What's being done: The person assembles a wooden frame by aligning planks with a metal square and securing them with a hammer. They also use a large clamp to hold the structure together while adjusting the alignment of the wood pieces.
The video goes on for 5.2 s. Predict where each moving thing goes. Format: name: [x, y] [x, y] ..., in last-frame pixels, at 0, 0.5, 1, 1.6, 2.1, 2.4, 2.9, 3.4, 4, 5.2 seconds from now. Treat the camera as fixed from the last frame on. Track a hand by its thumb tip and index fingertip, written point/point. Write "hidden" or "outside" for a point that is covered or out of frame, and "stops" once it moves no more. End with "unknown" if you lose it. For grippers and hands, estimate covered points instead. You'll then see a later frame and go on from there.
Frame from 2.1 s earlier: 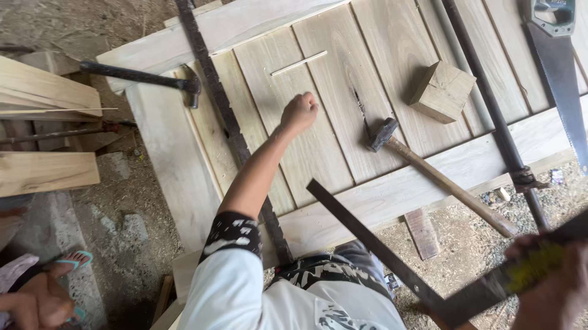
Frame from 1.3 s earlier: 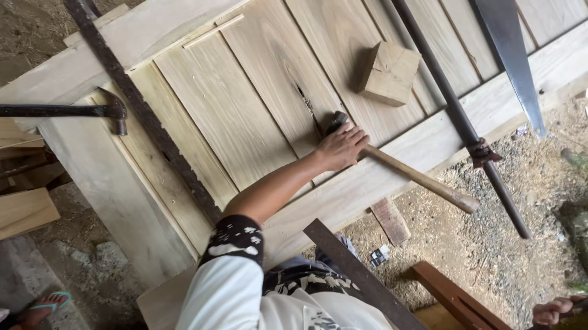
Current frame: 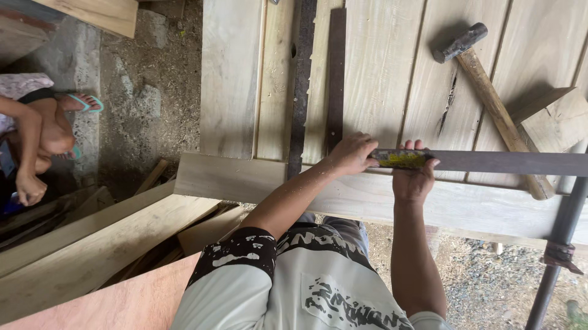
metal framing square: [413, 159] [387, 155] [371, 161] [338, 157] [336, 158] [338, 160] [339, 156] [360, 163] [440, 179] [525, 97]
black claw hammer: outside outside outside outside outside outside outside outside outside [312, 150]
left hand: [378, 166]/[371, 152] [332, 148]/[334, 143] [315, 151]/[315, 151] [273, 148]/[277, 139] [277, 161]/[279, 149] [269, 201]/[272, 196] [258, 169]/[258, 167] [261, 171]/[261, 169] [267, 29]/[266, 9] [363, 185]/[356, 169]
right hand: [442, 159]/[424, 148] [391, 157]/[377, 166] [385, 162]/[396, 153] [362, 162]/[368, 156] [356, 161]/[364, 156] [356, 159]/[364, 156] [351, 167]/[362, 147] [376, 163]/[383, 157] [482, 196]/[499, 189] [554, 142]/[556, 154]

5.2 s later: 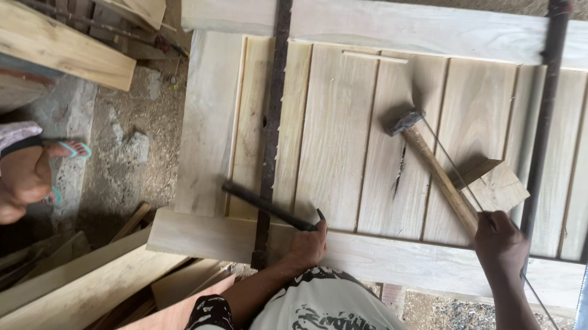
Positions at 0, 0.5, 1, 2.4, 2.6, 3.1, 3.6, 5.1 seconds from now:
metal framing square: [457, 171] [472, 43] hidden [338, 68] [330, 64] [304, 48] [306, 50] [317, 56]
left hand: [326, 244]/[319, 228] [345, 132]/[345, 126] [360, 113]/[363, 104] [246, 149]/[241, 145] [256, 140]/[240, 125] [246, 132]/[232, 116] [244, 130]/[231, 121] [244, 125]/[220, 115]
right hand: [482, 212]/[485, 222] [579, 160]/[583, 151] unknown

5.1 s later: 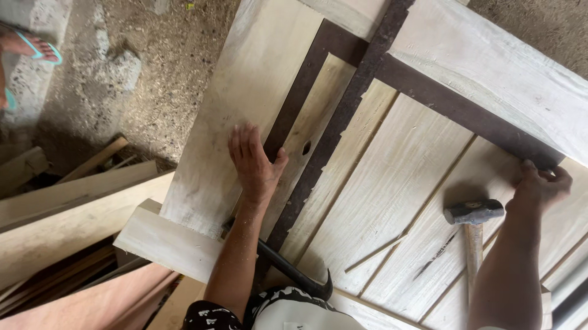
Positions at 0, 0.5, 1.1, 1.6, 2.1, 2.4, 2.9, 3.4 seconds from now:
metal framing square: [404, 79] [414, 78] [406, 76] [383, 74] [380, 76] [394, 78] [409, 77] [412, 73]
left hand: [280, 147]/[255, 128] [270, 174]/[229, 130] [271, 169]/[239, 132] [275, 176]/[239, 130] [276, 176]/[243, 131] [276, 176]/[241, 132] [273, 172]/[239, 130] [272, 170]/[239, 128]
right hand: [526, 165]/[551, 163] [527, 159]/[558, 161] [519, 156]/[549, 153] [409, 107]/[395, 96] [413, 108]/[405, 99] [416, 108]/[398, 95] [424, 110]/[400, 96] [368, 207]/[360, 197]

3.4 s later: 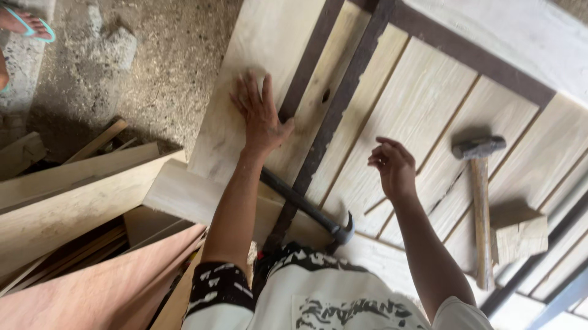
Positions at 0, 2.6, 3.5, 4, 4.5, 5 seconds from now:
wooden-handled sledgehammer: [481, 211] outside [509, 116] [438, 256] [417, 263] [381, 253]
left hand: [294, 119]/[266, 74] [292, 113]/[275, 69] [331, 49]/[346, 13] [329, 40]/outside [212, 51]/[208, 41] [161, 163]/[164, 164]
right hand: [387, 147]/[378, 139] outside [504, 110]/[519, 92] [449, 232]/[455, 222] [418, 238]/[432, 224] [372, 227]/[380, 204]

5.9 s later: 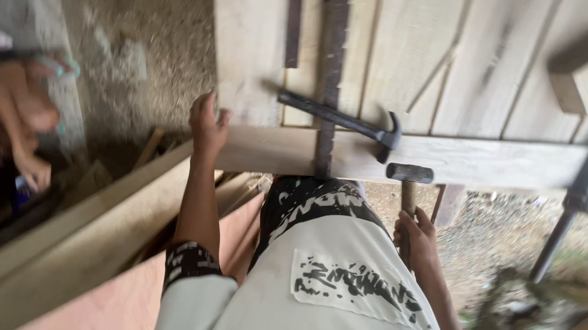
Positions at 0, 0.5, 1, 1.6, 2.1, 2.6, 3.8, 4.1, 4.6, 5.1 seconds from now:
wooden-handled sledgehammer: [407, 215] [401, 242] [397, 250] [379, 262] [404, 272] [427, 259] [381, 218] [384, 206] [378, 164] [380, 175]
black claw hammer: [342, 120] [352, 131] [433, 195] [460, 162] [469, 150] stops
wooden block: [570, 78] [570, 78] [570, 78] [570, 78] outside [549, 99] [309, 95] [303, 92] stops
left hand: [226, 113]/[219, 95] [313, 127]/[308, 112] [446, 219]/[456, 207] [469, 189]/[478, 172] [546, 103]/outside [511, 135]/outside [318, 134]/[330, 72] [314, 133]/[325, 71] stops
right hand: [402, 214]/[402, 211] [395, 246]/[392, 247] [393, 249]/[391, 251] [376, 264]/[370, 262] [399, 272]/[399, 271] [417, 264]/[412, 263] [377, 219]/[376, 217] [381, 203]/[381, 200] [373, 147]/[370, 147] [378, 154]/[391, 144]

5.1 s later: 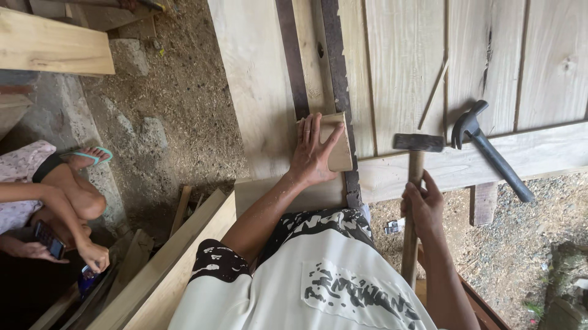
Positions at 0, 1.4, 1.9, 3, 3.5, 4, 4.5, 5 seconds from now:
wooden-handled sledgehammer: [413, 204] [414, 194] [449, 194] outside outside outside [443, 103] [447, 140]
wooden block: [325, 143] [321, 142] [318, 138] [312, 138] [308, 136] [308, 137] [318, 133] [346, 148]
left hand: [338, 175]/[341, 124] [336, 176]/[338, 124] [334, 173]/[337, 123] [336, 176]/[336, 124] [332, 166]/[333, 122] [337, 163]/[331, 121] [333, 171]/[338, 120] [362, 184]/[366, 133]
right hand: [407, 186]/[416, 172] [412, 166]/[410, 171] [447, 175]/[453, 161] [308, 21]/outside outside outside [419, 87]/[433, 72] [443, 124]/[451, 115]

